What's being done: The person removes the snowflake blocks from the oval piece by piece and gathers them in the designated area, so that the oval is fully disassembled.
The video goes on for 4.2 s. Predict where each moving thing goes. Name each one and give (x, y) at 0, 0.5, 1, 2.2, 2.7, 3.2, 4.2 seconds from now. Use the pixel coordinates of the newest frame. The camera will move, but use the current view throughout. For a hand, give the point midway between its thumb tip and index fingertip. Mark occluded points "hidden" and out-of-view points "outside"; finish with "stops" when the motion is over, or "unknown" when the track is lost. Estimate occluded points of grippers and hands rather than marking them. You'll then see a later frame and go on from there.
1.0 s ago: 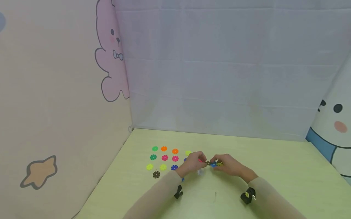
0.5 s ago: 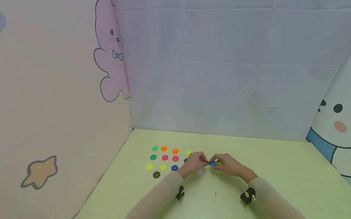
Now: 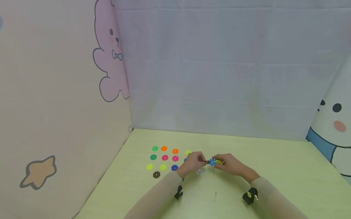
brown snowflake block: (208, 162) (209, 162) (209, 161) (205, 163) (201, 171) (198, 179) (197, 183)
left hand: (205, 163) (207, 164) (208, 163) (206, 164) (201, 171) (198, 178) (196, 182)

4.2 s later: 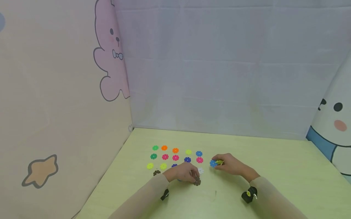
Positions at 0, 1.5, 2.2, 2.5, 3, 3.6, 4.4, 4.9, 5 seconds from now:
light blue snowflake block: (213, 164) (209, 164) (208, 163) (207, 163) (207, 163) (206, 163) (206, 164) (210, 173) (211, 174)
yellow snowflake block: (219, 162) (215, 164) (214, 163) (213, 162) (212, 162) (211, 162) (215, 161) (223, 160) (224, 159)
left hand: (196, 181) (206, 166) (205, 164) (204, 164) (207, 162) (206, 162) (207, 163) (210, 172) (211, 173)
right hand: (212, 164) (208, 165) (210, 164) (212, 165) (211, 164) (210, 164) (214, 163) (221, 161) (223, 160)

